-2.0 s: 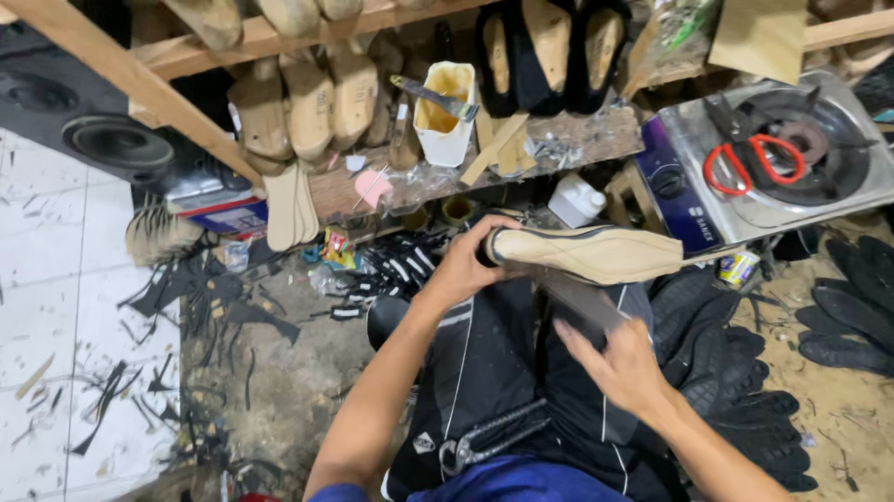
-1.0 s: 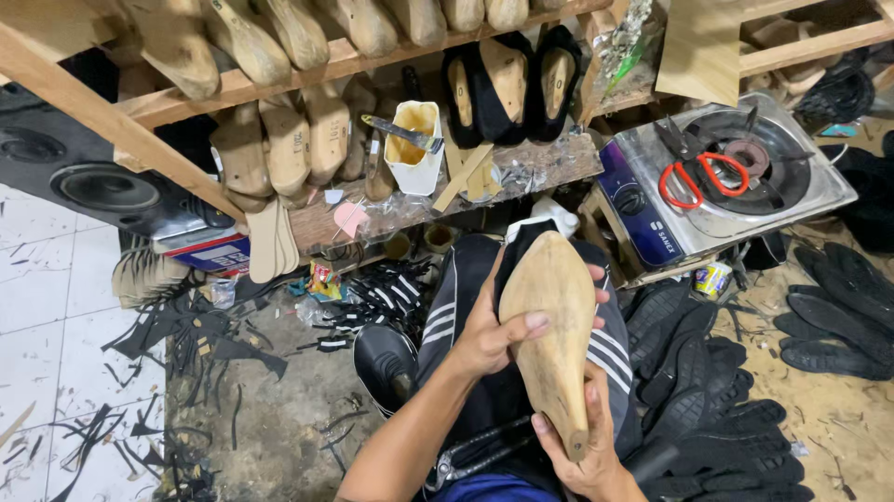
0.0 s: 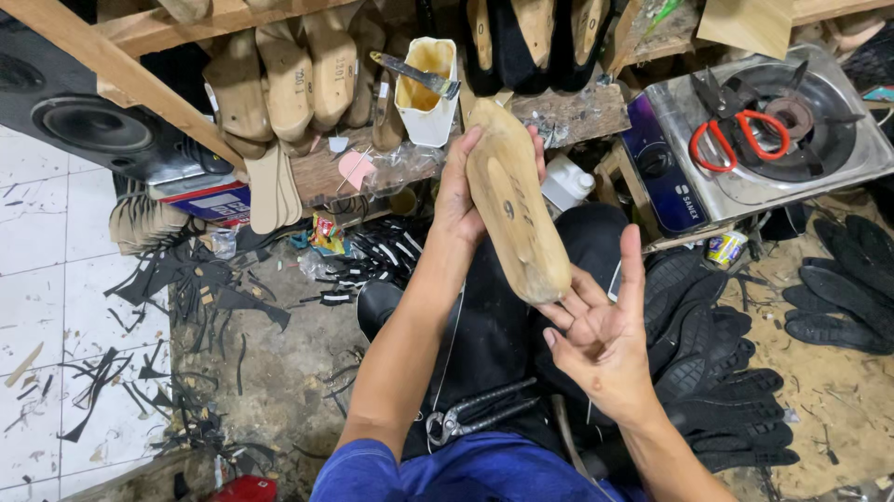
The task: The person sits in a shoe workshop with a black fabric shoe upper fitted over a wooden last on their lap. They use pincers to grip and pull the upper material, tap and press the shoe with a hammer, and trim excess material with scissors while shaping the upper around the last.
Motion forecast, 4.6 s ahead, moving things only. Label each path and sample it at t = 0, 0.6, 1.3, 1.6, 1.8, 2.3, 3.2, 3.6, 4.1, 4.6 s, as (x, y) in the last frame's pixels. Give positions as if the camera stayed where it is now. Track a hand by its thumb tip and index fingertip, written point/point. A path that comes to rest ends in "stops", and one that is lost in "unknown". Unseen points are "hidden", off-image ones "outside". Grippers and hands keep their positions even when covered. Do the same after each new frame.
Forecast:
wooden shoe last: (514, 206) (535, 227) (519, 283) (497, 301) (486, 306) (514, 303) (511, 346) (508, 359) (501, 365) (484, 309)
red-handled scissors: (732, 130) (732, 130) (732, 130) (732, 120) (723, 117) (675, 223) (586, 336) (596, 346) (614, 346) (610, 362)
left hand: (474, 128)/(525, 124) (523, 200)/(552, 155) (528, 225)/(524, 202) (495, 253)/(496, 236) (481, 258)/(482, 239) (518, 247)/(517, 240) (526, 296)/(532, 274) (539, 325)/(542, 301) (540, 341)/(541, 309) (431, 234)/(426, 210)
right hand: (549, 337)/(641, 230) (555, 338)/(549, 276) (617, 256)/(605, 253) (713, 143)/(732, 112) (712, 140)/(721, 119) (639, 240)/(655, 244) (575, 333)/(595, 323) (583, 348)/(599, 326) (593, 355)/(614, 337) (560, 425)/(576, 353)

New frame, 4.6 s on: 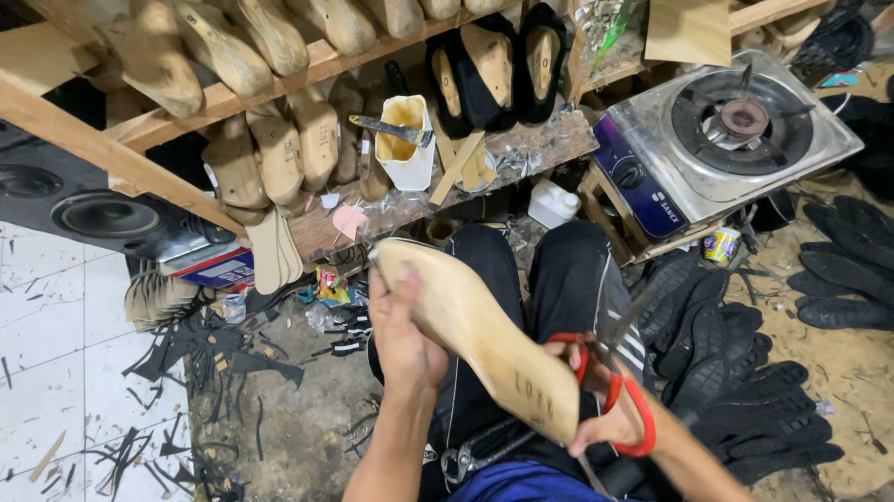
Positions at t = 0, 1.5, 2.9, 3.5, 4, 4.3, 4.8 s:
wooden shoe last: (478, 335) (389, 267) (404, 249) (395, 222) (416, 223) (481, 264) (521, 271)
red-handled scissors: (603, 370) (562, 346) (571, 335) (656, 153) (670, 140) stops
left hand: (416, 271)/(411, 250) (495, 304)/(461, 269) (504, 314)/(471, 273) (459, 234)/(446, 213) (482, 232)/(469, 214) (534, 272)/(526, 257) (491, 317)/(492, 302)
right hand: (570, 441)/(574, 366) (541, 371)/(532, 309) (563, 332)/(584, 334) (661, 152)/(680, 127) (630, 132)/(631, 130) (566, 274)/(570, 272) (606, 258)/(609, 265)

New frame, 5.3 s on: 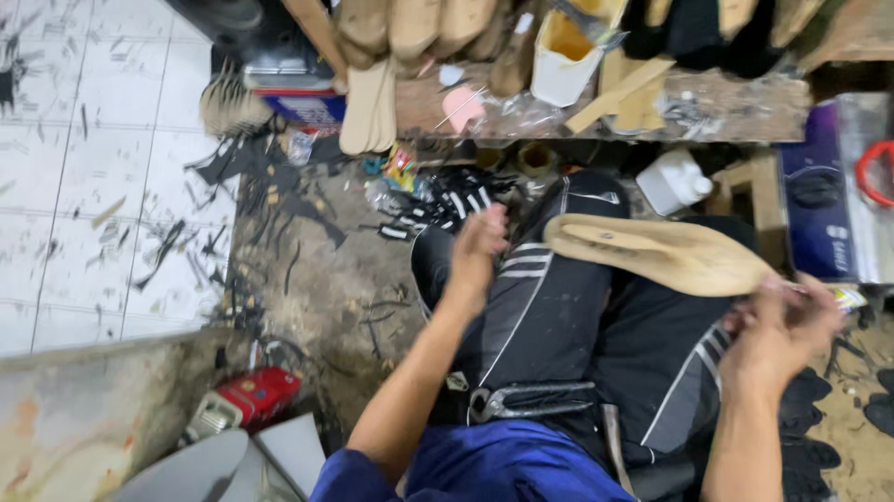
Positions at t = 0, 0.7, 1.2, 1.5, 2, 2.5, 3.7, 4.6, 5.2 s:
black fabric shoe upper: hidden (439, 268) (441, 262) (423, 268) (410, 270) (422, 278) (770, 204) (747, 261) (742, 286)
left hand: (495, 221)/(502, 206) (436, 277)/(417, 272) (444, 268)/(430, 272) (418, 283)/(409, 288) (432, 317)/(401, 307) (447, 317)/(436, 296) (460, 252)/(455, 218) (624, 273)/(618, 212) (643, 310)/(659, 265)
right hand: (770, 280)/(780, 284) (749, 310)/(772, 314) (739, 299)/(760, 305) (753, 306)/(770, 310) (402, 296)/(451, 238) (415, 308)/(436, 268) (737, 303)/(788, 250) (856, 298)/(845, 281) (865, 324)/(859, 322)

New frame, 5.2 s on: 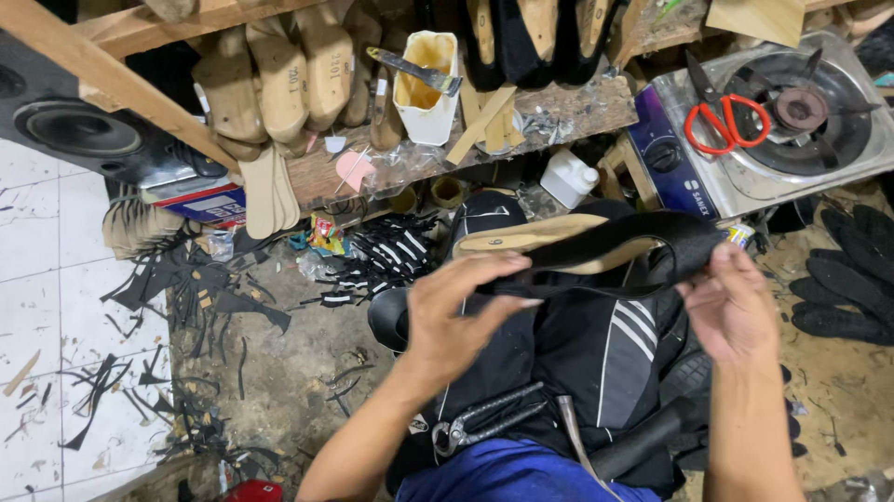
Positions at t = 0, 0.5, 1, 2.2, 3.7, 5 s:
wooden shoe last: (538, 237) (538, 237) (538, 237) (538, 237) (538, 237) (594, 276)
black fabric shoe upper: (608, 254) (579, 256) (581, 226) (608, 198) (579, 242) (589, 264)
left hand: (525, 301)/(518, 259) (432, 279)/(450, 272) (443, 256)/(443, 228) (430, 237)/(423, 204) (478, 268)/(475, 232) (532, 312)/(523, 269)
right hand: (719, 253)/(714, 253) (712, 278)/(723, 266) (690, 229)/(675, 229) (736, 197)/(737, 206) (670, 248)/(665, 248) (687, 259)/(683, 265)

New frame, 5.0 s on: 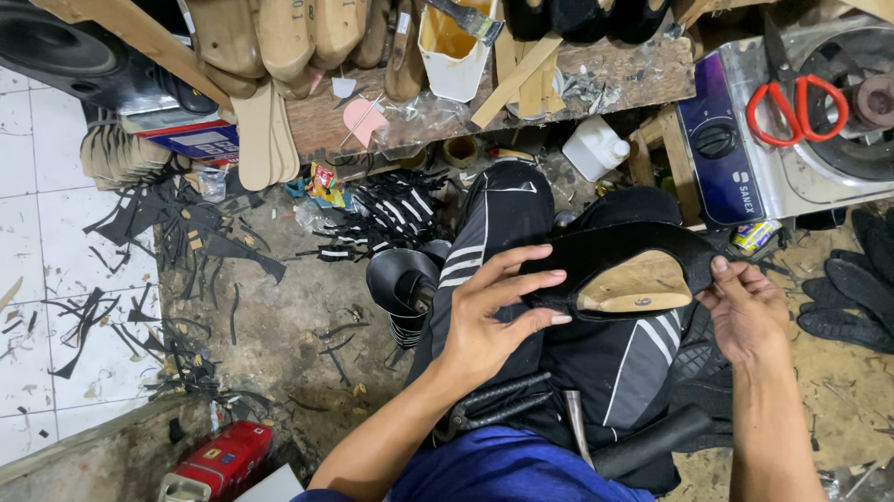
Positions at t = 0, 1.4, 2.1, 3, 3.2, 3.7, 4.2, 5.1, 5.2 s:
wooden shoe last: (631, 283) (731, 257) (594, 219) (611, 232) (601, 216) (597, 203) (676, 275) (722, 320) (704, 295)
black fabric shoe upper: (622, 262) (662, 219) (575, 195) (586, 200) (580, 188) (581, 178) (637, 221) (636, 242) (632, 226)
metal pincers: (496, 402) (496, 402) (496, 402) (496, 402) (496, 402) (477, 418) (674, 343) (712, 273) (693, 264)
left hand: (561, 321)/(558, 274) (650, 249)/(667, 185) (579, 182)/(572, 132) (583, 179)/(580, 132) (574, 162)/(574, 114) (576, 149)/(575, 104) (630, 229)/(643, 169) (644, 253)/(704, 198) (637, 231)/(692, 169)
right hand: (723, 262)/(717, 268) (715, 284)/(724, 262) (600, 205)/(618, 159) (602, 205)/(626, 150) (611, 262)/(656, 241) (495, 437)/(502, 414) (651, 386)/(651, 355) (708, 334)/(717, 309) (672, 311)/(691, 288)

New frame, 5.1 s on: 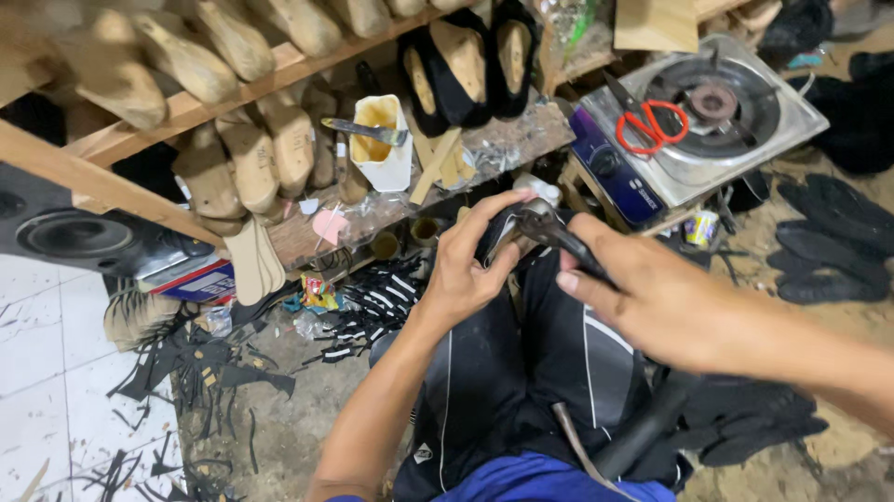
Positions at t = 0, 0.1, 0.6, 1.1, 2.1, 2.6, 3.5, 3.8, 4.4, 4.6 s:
wooden shoe last: (511, 245) (502, 236) (451, 202) (453, 202) (487, 239) (484, 226) (461, 213) (482, 232) stops
black fabric shoe upper: (503, 234) (496, 225) (455, 195) (457, 193) (492, 211) (480, 205) (465, 199) (482, 206) stops
metal pincers: (562, 240) (541, 236) (509, 241) (512, 242) (504, 225) (489, 230) (503, 229) (507, 224) (486, 217) (490, 227)
left hand: (516, 242)/(525, 191) (506, 229)/(509, 176) (441, 177)/(424, 128) (446, 179)/(427, 132) (483, 224)/(488, 171) (475, 222)/(464, 159) (461, 193)/(439, 152) (480, 213)/(473, 170) (472, 215)/(467, 168) (476, 216)/(467, 163)
right hand: (566, 279)/(575, 263) (533, 270)/(545, 252) (513, 274)/(504, 249) (511, 267)/(503, 252) (502, 259)/(511, 243) (499, 272)/(513, 255) (505, 263)/(495, 241) (510, 263)/(505, 233) (490, 253)/(503, 235) (498, 264)/(514, 248)

